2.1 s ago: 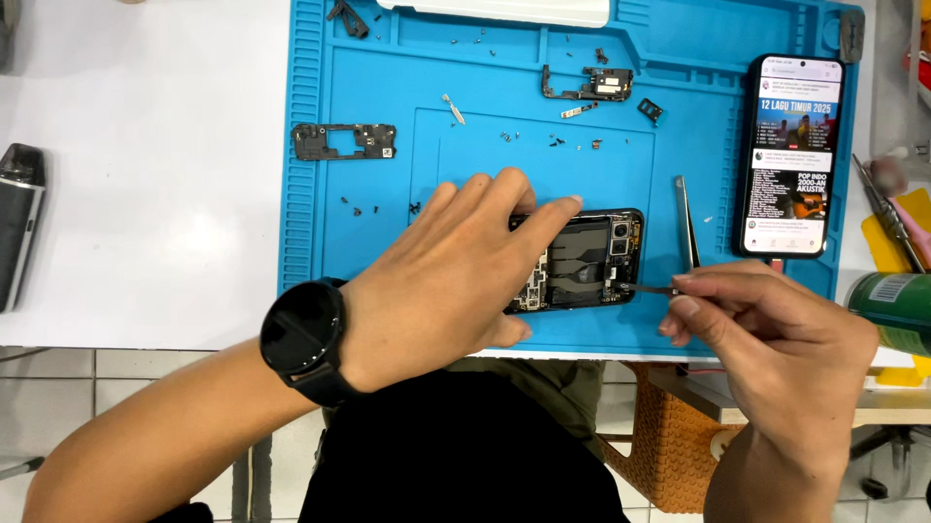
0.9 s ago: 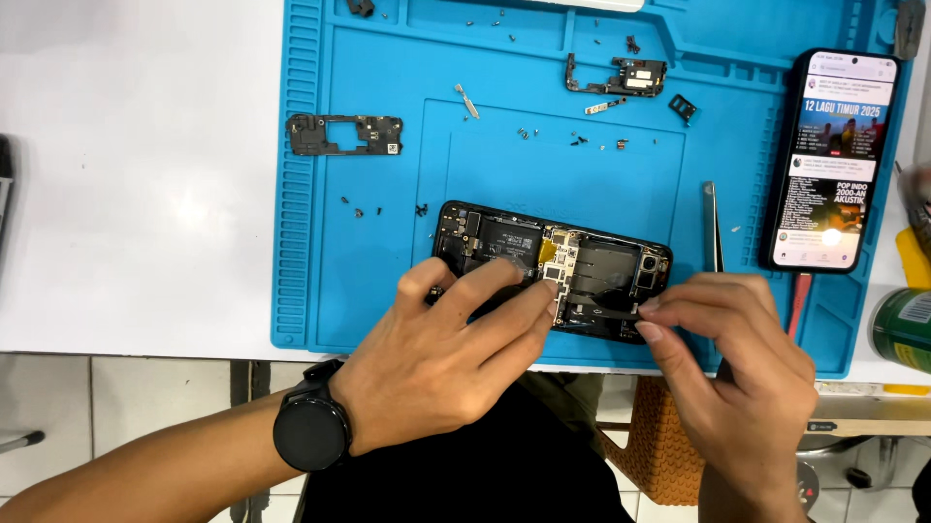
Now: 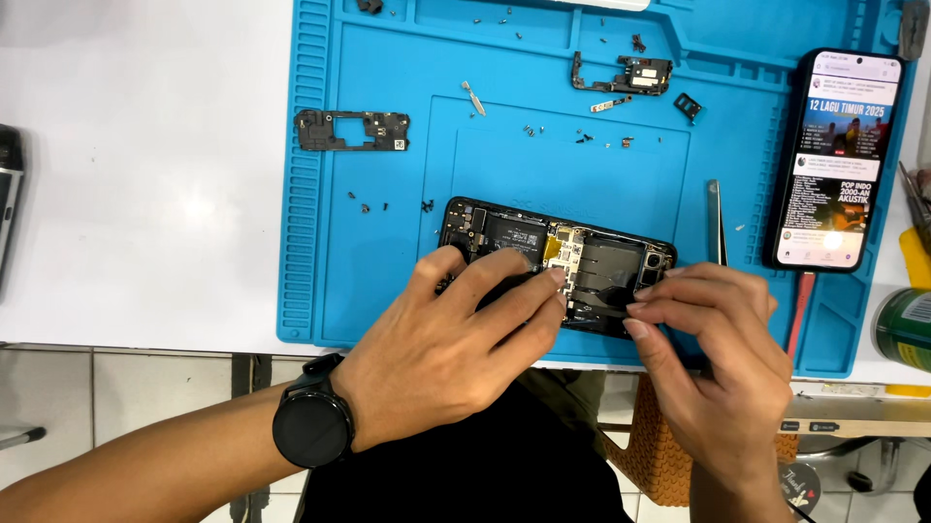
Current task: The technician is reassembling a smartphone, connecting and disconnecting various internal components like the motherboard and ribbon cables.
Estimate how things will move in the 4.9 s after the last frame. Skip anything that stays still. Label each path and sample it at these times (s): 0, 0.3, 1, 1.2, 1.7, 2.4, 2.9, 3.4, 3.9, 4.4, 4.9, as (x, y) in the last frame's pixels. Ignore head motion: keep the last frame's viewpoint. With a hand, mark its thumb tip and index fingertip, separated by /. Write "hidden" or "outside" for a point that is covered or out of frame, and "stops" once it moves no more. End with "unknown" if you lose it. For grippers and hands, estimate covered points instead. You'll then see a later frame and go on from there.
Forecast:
left hand: (531, 321)/(553, 303) (536, 329)/(557, 306) (543, 346)/(559, 312) (540, 337)/(561, 304) (529, 312)/(552, 306) (544, 329)/(564, 302) (533, 311)/(557, 301) (539, 325)/(544, 319) (542, 341)/(556, 317) (542, 342)/(556, 317) (561, 364)/(574, 310)
right hand: (627, 315)/(638, 313) (627, 314)/(637, 312) (624, 317)/(633, 316) (621, 321)/(630, 319) (627, 318)/(636, 317) (627, 314)/(635, 315) (640, 316)/(649, 316) (627, 322)/(634, 323) (625, 321)/(632, 325) (656, 337)/(671, 336) (656, 346)/(655, 336)

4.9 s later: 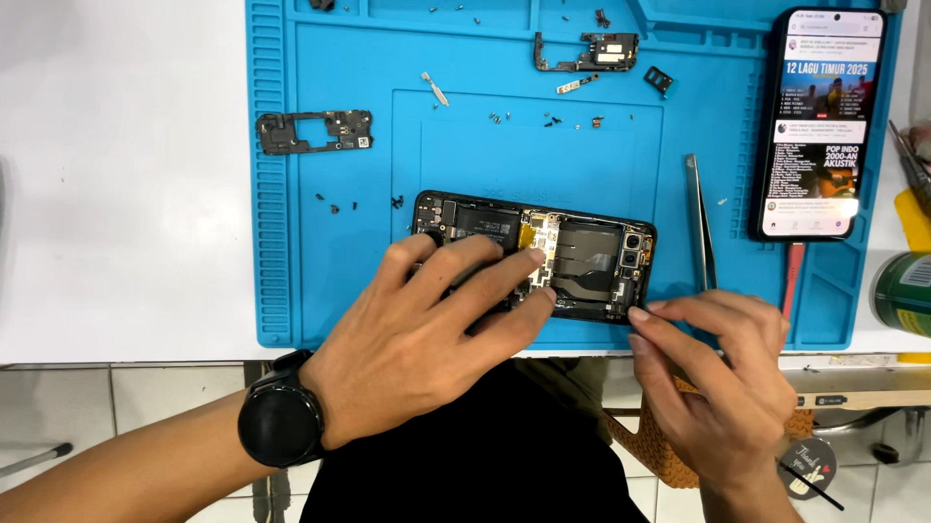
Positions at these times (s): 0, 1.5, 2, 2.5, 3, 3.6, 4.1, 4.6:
opened black smartphone: (531, 257) (550, 353) (538, 359) (538, 348) (550, 333) (554, 322) (551, 323) (541, 331)
left hand: (532, 351)/(545, 294) (547, 371)/(542, 282) (579, 390)/(527, 307) (567, 383)/(522, 284) (576, 370)/(525, 268) (583, 361)/(534, 259) (579, 361)/(535, 259) (567, 365)/(528, 268)
right hand: (640, 327)/(638, 317) (643, 342)/(619, 324) (611, 375)/(635, 356) (646, 349)/(666, 274) (636, 309)/(660, 270) (629, 303)/(647, 256) (620, 312)/(637, 264) (609, 316)/(619, 273)

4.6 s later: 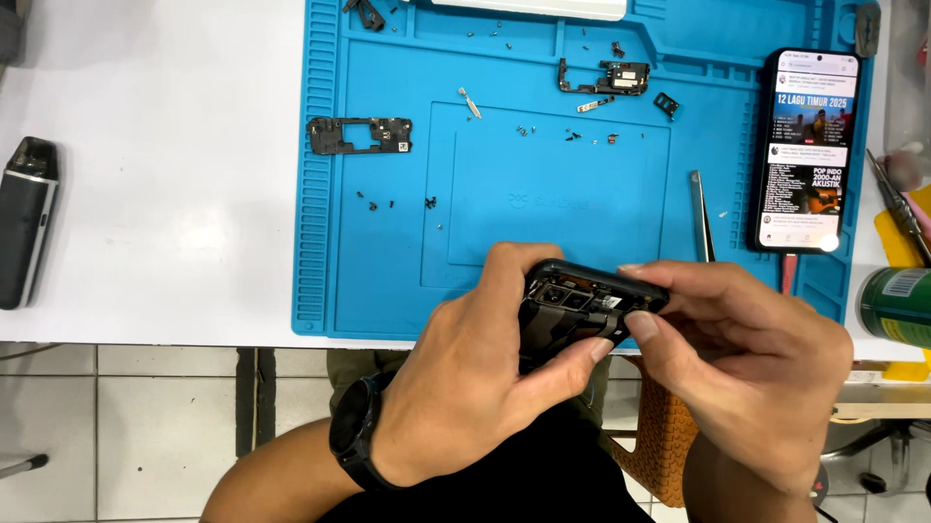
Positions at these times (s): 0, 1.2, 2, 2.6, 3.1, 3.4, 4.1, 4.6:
opened black smartphone: (569, 323) (541, 336) (539, 343) (538, 318) (511, 262) (519, 265) (534, 278) (553, 275)
left hand: (597, 349)/(558, 265) (575, 342)/(534, 270) (576, 340)/(537, 266) (481, 265)/(511, 220) (437, 276)/(435, 224) (447, 286)/(435, 227) (466, 344)/(441, 203) (486, 334)/(460, 217)
right hand: (631, 310)/(639, 272) (608, 303)/(606, 268) (604, 299)/(600, 261) (646, 293)/(634, 238) (547, 375)/(593, 250) (531, 358)/(599, 232) (584, 344)/(591, 232) (715, 172)/(710, 144)

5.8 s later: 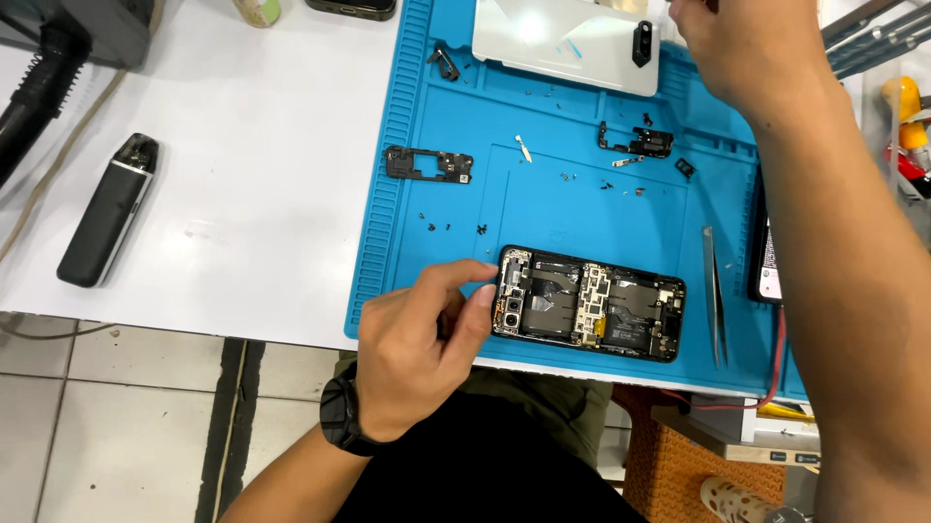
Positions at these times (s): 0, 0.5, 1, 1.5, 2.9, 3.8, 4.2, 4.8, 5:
opened black smartphone: (588, 304) (588, 304) (588, 304) (588, 304) (592, 309) (626, 290) (629, 287) (608, 370) (604, 376)
metal tweezers: (714, 295) (714, 295) (714, 295) (714, 295) (714, 295) (743, 291) (754, 304) (772, 329) (762, 338)
flat black and silver shield plate: hidden hidden hidden (618, 398) (654, 228) stops
left hand: (486, 294)/(486, 271) (480, 281)/(478, 266) (471, 286)/(472, 269) (592, 405)/(583, 409) (527, 350)/(542, 241) (601, 332)/(561, 207) (639, 320)/(581, 218) (595, 327)/(604, 255) (593, 324)/(604, 248)

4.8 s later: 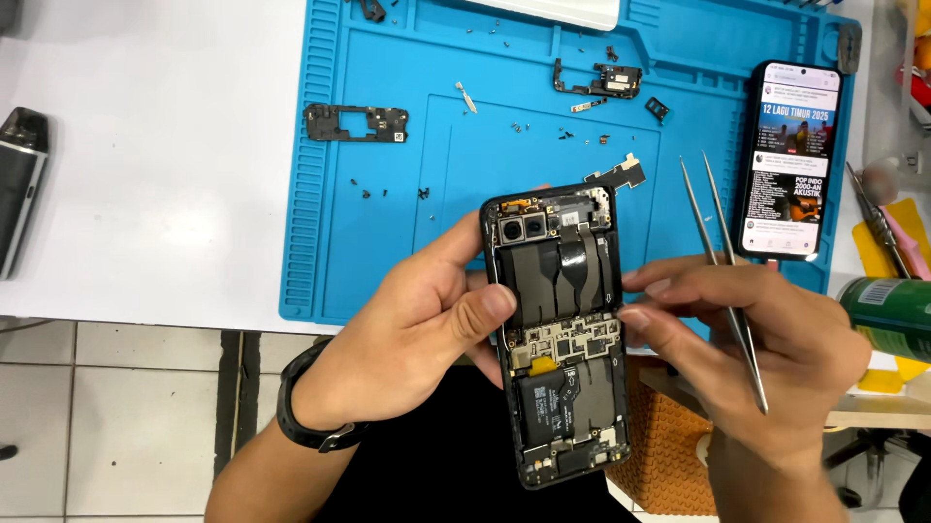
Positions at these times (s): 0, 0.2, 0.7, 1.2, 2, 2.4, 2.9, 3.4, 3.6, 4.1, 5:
opened black smartphone: (556, 337) (550, 343) (548, 345) (542, 345) (541, 337) (541, 338) (539, 331) (542, 332) (534, 328) (529, 337) (519, 346)
metal tweezers: (729, 283) (717, 293) (691, 311) (675, 323) (671, 315) (672, 310) (660, 303) (748, 284) (754, 278) (732, 282) (778, 247)
left hand: (506, 293)/(542, 209) (499, 290)/(540, 200) (495, 290)/(540, 201) (483, 285)/(536, 204) (482, 276)/(528, 202) (488, 281)/(527, 199) (490, 269)/(525, 199) (486, 272)/(493, 193) (481, 273)/(506, 200) (486, 278)/(513, 213) (474, 287)/(495, 212)
right hand: (626, 316)/(665, 299) (610, 328)/(655, 317) (602, 342)/(615, 302) (607, 334)/(606, 314) (605, 320)/(601, 306) (598, 328)/(607, 310) (600, 312)/(589, 294) (654, 308)/(673, 287) (688, 299)/(700, 264) (757, 279)/(708, 269) (780, 237)/(757, 236)

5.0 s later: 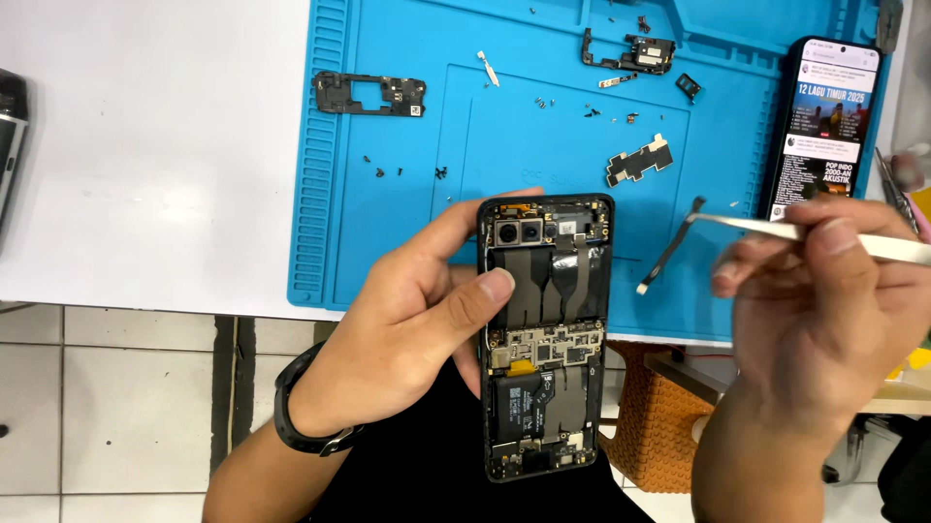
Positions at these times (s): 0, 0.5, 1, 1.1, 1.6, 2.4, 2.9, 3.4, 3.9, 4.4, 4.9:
opened black smartphone: (544, 337) (530, 289) (556, 253) (558, 251) (556, 241) (565, 236) (568, 234) (566, 234) (563, 234) stops
metal tweezers: (815, 237) (838, 239) (749, 321) (732, 317) (681, 300) (682, 299) (677, 298) (681, 299) (654, 303) (820, 312) (713, 230)
thin black ribbon cable: (671, 245) (655, 231) stops
left hand: (505, 276)/(521, 195) (505, 231)/(502, 141) (546, 188)/(529, 115) (556, 201)/(521, 114) (565, 304)/(546, 134) (563, 220)/(589, 216) (572, 216)/(588, 218) (549, 230)/(570, 223) (547, 238)/(565, 226) (537, 240)/(554, 230) (525, 227)/(550, 232)
right hand: (820, 227)/(792, 225) (829, 238)/(834, 223) (714, 288)/(710, 270) (697, 283)/(685, 269) (652, 274)/(641, 275) (655, 271)/(644, 276) (650, 274)/(639, 278) (661, 276)/(650, 283) (634, 286)/(624, 288) (748, 282)/(736, 256) (705, 250)/(725, 242)

